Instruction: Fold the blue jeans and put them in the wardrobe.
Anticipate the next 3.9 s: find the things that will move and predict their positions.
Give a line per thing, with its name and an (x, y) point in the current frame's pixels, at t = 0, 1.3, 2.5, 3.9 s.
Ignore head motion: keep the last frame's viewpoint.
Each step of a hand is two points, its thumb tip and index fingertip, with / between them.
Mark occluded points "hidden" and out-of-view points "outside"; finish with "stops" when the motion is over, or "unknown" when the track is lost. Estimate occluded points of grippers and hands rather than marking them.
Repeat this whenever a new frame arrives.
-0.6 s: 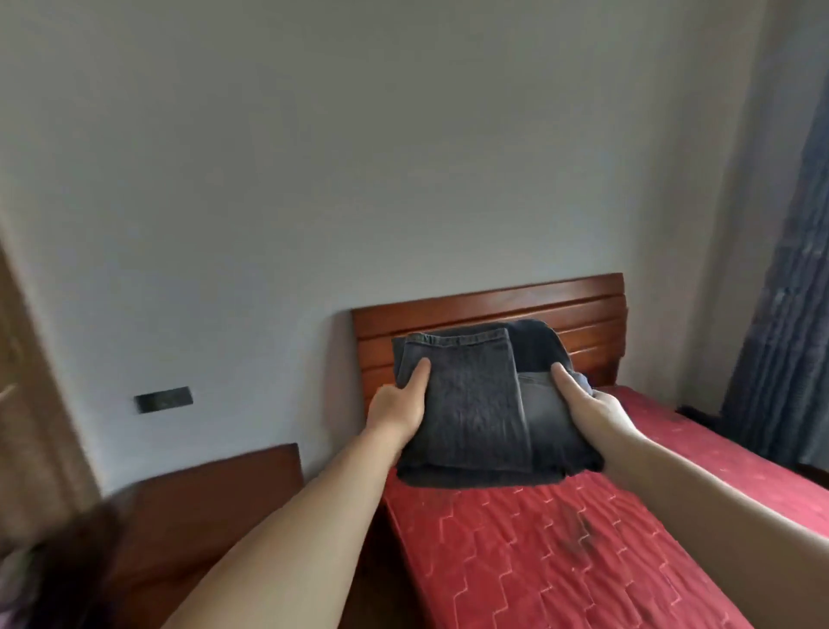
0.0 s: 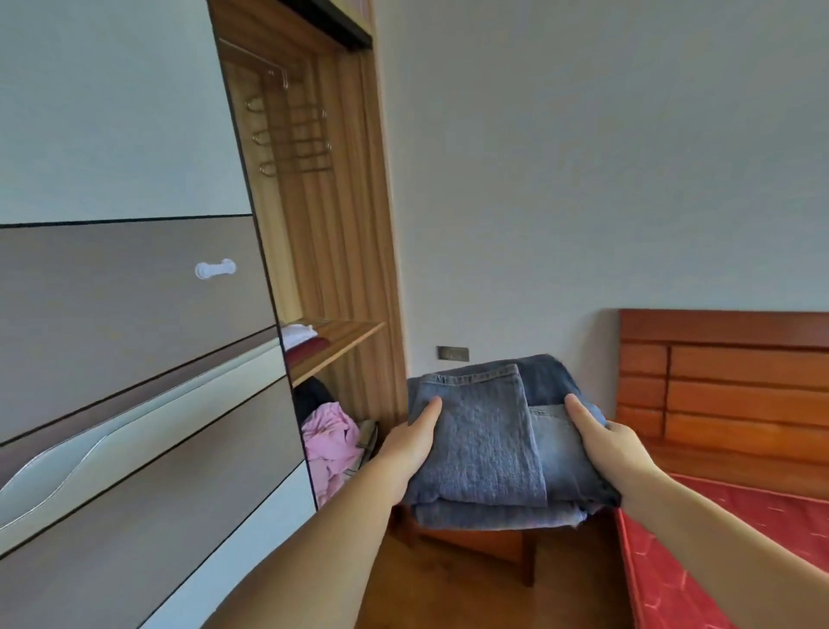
folded blue jeans: (505, 445) (394, 323) (271, 318) (293, 310)
left hand: (447, 389)/(425, 427) (361, 304)/(353, 326) (252, 320)/(248, 318) (313, 326)/(300, 313)
right hand: (566, 392)/(569, 428) (416, 299)/(416, 309) (288, 305)/(285, 307) (330, 315)/(320, 303)

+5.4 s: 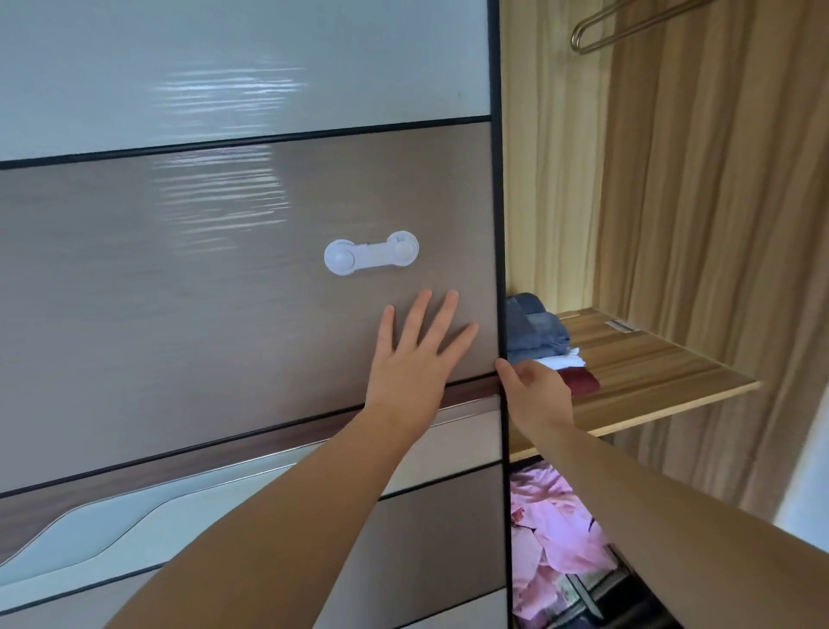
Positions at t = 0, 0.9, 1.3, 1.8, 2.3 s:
sliding wardrobe door: (253, 324) (514, 265) (610, 241) (696, 218) (739, 211)
left hand: (435, 375)/(473, 314) (598, 321)/(646, 282) (676, 304)/(719, 267) (771, 272)/(794, 251) (804, 267)/outside
right hand: (505, 357)/(505, 389) (617, 348)/(661, 344) (663, 343)/(710, 336) (737, 323)/(767, 323) (770, 319)/(790, 325)

